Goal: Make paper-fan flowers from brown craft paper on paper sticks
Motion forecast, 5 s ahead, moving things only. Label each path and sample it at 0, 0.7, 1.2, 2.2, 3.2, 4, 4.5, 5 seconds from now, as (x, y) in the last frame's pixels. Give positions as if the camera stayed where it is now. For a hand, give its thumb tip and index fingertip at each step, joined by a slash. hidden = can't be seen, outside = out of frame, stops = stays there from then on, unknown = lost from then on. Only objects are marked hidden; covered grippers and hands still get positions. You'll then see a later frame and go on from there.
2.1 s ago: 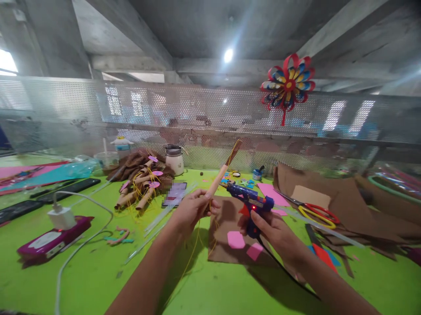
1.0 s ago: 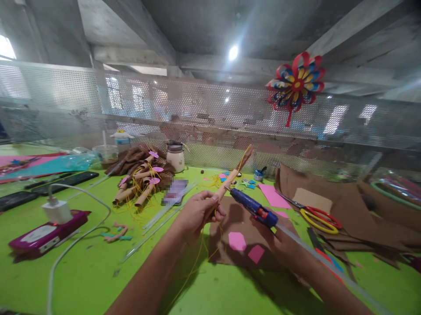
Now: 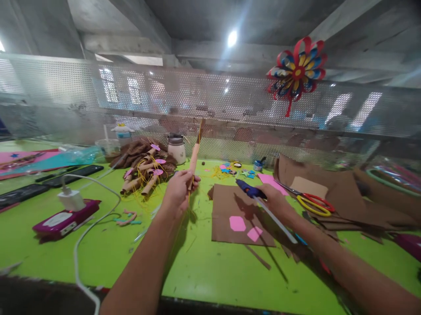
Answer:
paper stick with brown pleated fan: (194, 158) (188, 161) (191, 162) (240, 174) (237, 174) (236, 173) (238, 172) (241, 173)
small pleated brown paper leaf: (211, 192) (211, 192) (208, 192) (243, 190) (249, 186) (249, 186) (252, 187) (262, 180)
left hand: (194, 173)/(193, 175) (193, 172)/(191, 172) (195, 175)/(193, 174) (239, 197)/(236, 191) (236, 195)/(233, 191) (237, 194)/(231, 190) (238, 194)/(233, 191) (241, 196)/(236, 193)
right hand: (257, 196)/(252, 191) (220, 191)/(221, 195) (210, 198)/(212, 198) (242, 198)/(241, 194) (246, 196)/(244, 191) (242, 199)/(242, 191) (242, 198)/(243, 194) (251, 187)/(251, 187)

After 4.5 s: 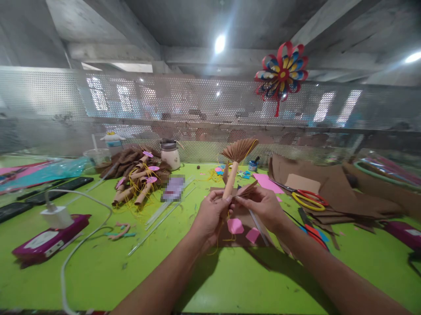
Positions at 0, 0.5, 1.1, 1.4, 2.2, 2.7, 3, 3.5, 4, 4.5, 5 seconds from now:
paper stick with brown pleated fan: (232, 175) (235, 176) (242, 177) (242, 178) (243, 181) (245, 180) (245, 179) (244, 179) (244, 177) stops
small pleated brown paper leaf: (246, 189) (255, 182) (256, 181) (257, 180) (257, 182) stops
left hand: (234, 197)/(229, 194) (236, 199)/(231, 196) (241, 203)/(235, 199) stops
right hand: (238, 201)/(239, 196) (246, 189)/(246, 189) stops

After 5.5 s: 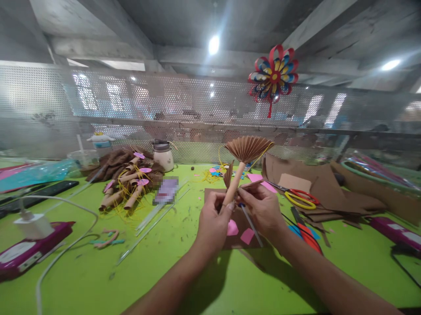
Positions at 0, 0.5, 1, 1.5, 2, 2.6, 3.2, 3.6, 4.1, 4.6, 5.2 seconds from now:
paper stick with brown pleated fan: (237, 175) (236, 174) (239, 175) (241, 176) (229, 173) (220, 170) (223, 168) (213, 169) (218, 172) (214, 170) (220, 172)
blue hot glue gun: (242, 197) (242, 197) (242, 197) (242, 197) (242, 197) (242, 197) (242, 197) (242, 197) (245, 198) (251, 185) (262, 193)
small pleated brown paper leaf: (251, 186) (244, 184) (246, 185) (247, 185) (234, 180) (224, 177) hidden hidden hidden hidden hidden
left hand: (234, 204)/(231, 201) (233, 202)/(230, 199) (236, 204)/(232, 202) (238, 205)/(233, 204) (228, 199)/(223, 197) (220, 195)/(214, 190) (228, 190)/(227, 187) (216, 190)/(215, 190) (218, 193)/(218, 195) stops
right hand: (240, 192)/(242, 189) (237, 197)/(236, 193) (237, 197)/(235, 195) (238, 198)/(234, 196) (236, 201)/(237, 201) (232, 205)/(234, 210) (232, 199)/(235, 205) (259, 187)/(264, 191) (257, 204)/(251, 198) (253, 193)/(250, 185) (268, 211)/(253, 214)

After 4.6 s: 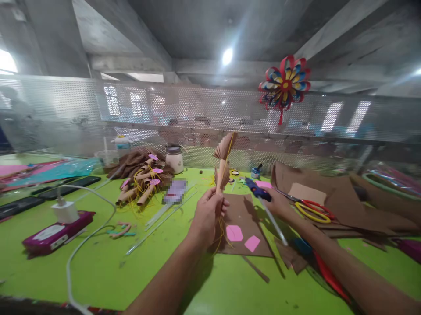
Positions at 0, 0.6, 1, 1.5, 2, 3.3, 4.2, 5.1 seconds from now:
paper stick with brown pleated fan: (221, 172) (227, 175) (231, 175) (231, 175) (231, 176) (230, 177) (230, 180) (234, 174)
blue hot glue gun: (259, 191) (268, 198) (269, 202) (269, 205) (270, 206) (269, 205) (269, 205) (255, 214)
left hand: (225, 196)/(224, 195) (225, 196)/(226, 196) (230, 199)/(232, 198) (233, 195)/(232, 199) (233, 196)/(232, 199) (230, 196)/(230, 201) (229, 199)/(230, 204) (236, 196)/(234, 198)
right hand: (260, 199)/(258, 191) (273, 216)/(258, 219) (270, 216)/(260, 221) (267, 219)/(263, 227) (268, 222)/(268, 235) (267, 221)/(264, 230) (267, 219)/(266, 229) (261, 207)/(254, 199)

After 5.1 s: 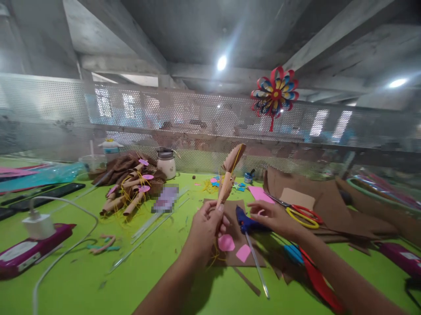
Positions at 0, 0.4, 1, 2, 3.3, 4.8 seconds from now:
paper stick with brown pleated fan: (226, 183) (237, 189) (236, 195) (234, 193) (228, 195) (229, 191)
small pleated brown paper leaf: hidden (243, 193) (250, 204) (245, 217) (242, 223) (239, 217)
left hand: (227, 207)/(225, 207) (236, 213)/(233, 211) (237, 215)/(236, 215) (234, 214)/(232, 216) (234, 214)/(231, 218) (233, 212)/(226, 211)
right hand: (253, 215)/(246, 207) (241, 204)/(243, 195) (244, 212)/(244, 211) (246, 228)/(238, 229) (243, 229)/(236, 224) (249, 222)/(243, 219)

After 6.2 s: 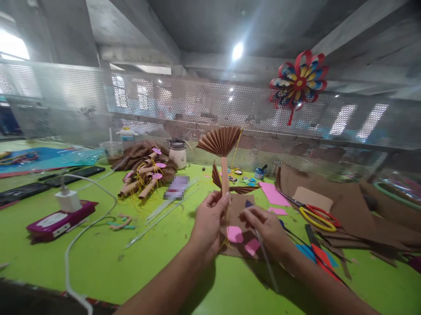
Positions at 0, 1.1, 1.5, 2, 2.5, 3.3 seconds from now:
paper stick with brown pleated fan: (224, 173) (228, 189) (227, 188) (241, 181) (245, 178) (246, 180)
small pleated brown paper leaf: (242, 190) (247, 199) (246, 198) (257, 196) (257, 193) hidden
left hand: (232, 193)/(227, 195) (223, 186)/(223, 190) (220, 191)/(218, 185) (232, 195)/(228, 197) (231, 194)/(229, 180) (252, 209)/(257, 211)
right hand: (246, 212)/(242, 218) (233, 230)/(233, 242) (233, 230)/(233, 242) (240, 222)/(233, 227) (243, 217)/(235, 223) (248, 227)/(239, 235)

